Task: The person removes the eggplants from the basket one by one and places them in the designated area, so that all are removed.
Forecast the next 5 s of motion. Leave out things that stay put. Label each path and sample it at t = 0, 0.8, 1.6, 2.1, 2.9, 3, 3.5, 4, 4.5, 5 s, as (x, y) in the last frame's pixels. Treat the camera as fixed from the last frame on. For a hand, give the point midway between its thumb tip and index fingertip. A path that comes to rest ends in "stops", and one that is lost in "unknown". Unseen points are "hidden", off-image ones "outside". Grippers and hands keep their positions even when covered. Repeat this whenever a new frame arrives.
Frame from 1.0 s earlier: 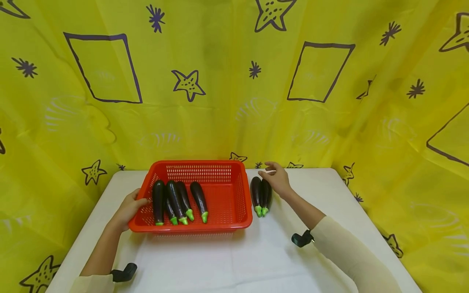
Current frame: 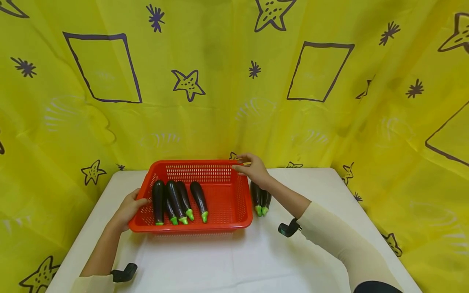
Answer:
right hand: (239, 162) (217, 163) (210, 166) (205, 169) (200, 178) (199, 180) (196, 182) (198, 184) (197, 186) (196, 188)

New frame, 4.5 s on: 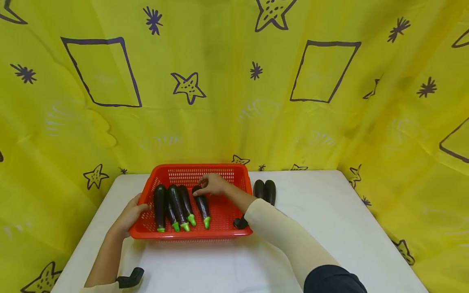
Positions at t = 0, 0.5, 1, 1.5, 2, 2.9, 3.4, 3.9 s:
dark purple eggplant with green stem: (202, 205) (202, 206) (202, 206) (203, 206) (204, 202) (208, 198) (211, 195) (218, 193)
right hand: (199, 190) (198, 192) (198, 194) (198, 193) (197, 191) (201, 186) (204, 181) (213, 179)

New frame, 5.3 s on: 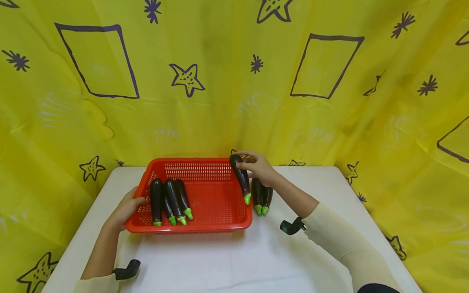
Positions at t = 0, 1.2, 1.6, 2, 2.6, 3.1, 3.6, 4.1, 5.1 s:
dark purple eggplant with green stem: (242, 177) (271, 186) (275, 186) (279, 189) (281, 191) stops
right hand: (240, 160) (263, 166) (269, 168) (272, 169) (277, 172) (280, 174) (282, 176) (283, 178) (285, 178)

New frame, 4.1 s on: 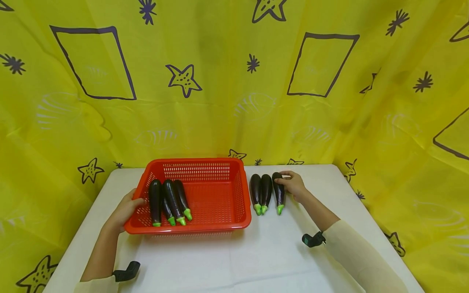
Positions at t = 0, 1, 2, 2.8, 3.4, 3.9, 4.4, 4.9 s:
right hand: (281, 177) (283, 177) (278, 166) (259, 164) (244, 164) (231, 162) (222, 160) (213, 160)

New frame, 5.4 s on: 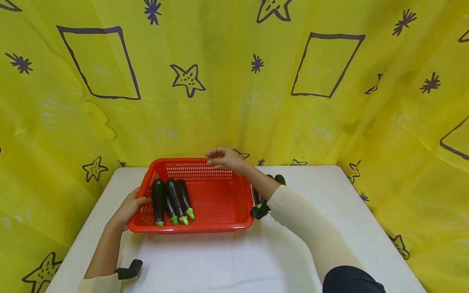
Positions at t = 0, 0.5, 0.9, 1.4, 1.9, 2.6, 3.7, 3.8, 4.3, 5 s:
dark purple eggplant with green stem: (185, 198) (185, 198) (185, 198) (185, 198) (185, 198) (185, 198) (188, 198) (188, 199) (193, 194) (196, 200)
right hand: (210, 159) (208, 158) (203, 162) (199, 169) (195, 175) (191, 183) (189, 187) (190, 187) (191, 187) (195, 195)

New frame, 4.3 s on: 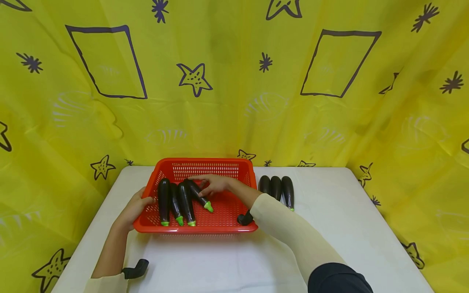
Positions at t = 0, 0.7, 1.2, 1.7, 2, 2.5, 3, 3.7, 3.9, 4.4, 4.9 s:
dark purple eggplant with green stem: (199, 195) (201, 200) (201, 200) (202, 196) (202, 196) (203, 197) (203, 196) (204, 191) stops
dark purple eggplant with green stem: (186, 203) (184, 203) (185, 203) (185, 203) (187, 203) (194, 201) (195, 201) stops
right hand: (197, 187) (200, 195) (202, 197) (201, 192) (202, 191) (200, 189) (200, 185) (204, 180) (205, 179) (206, 177) (208, 176)

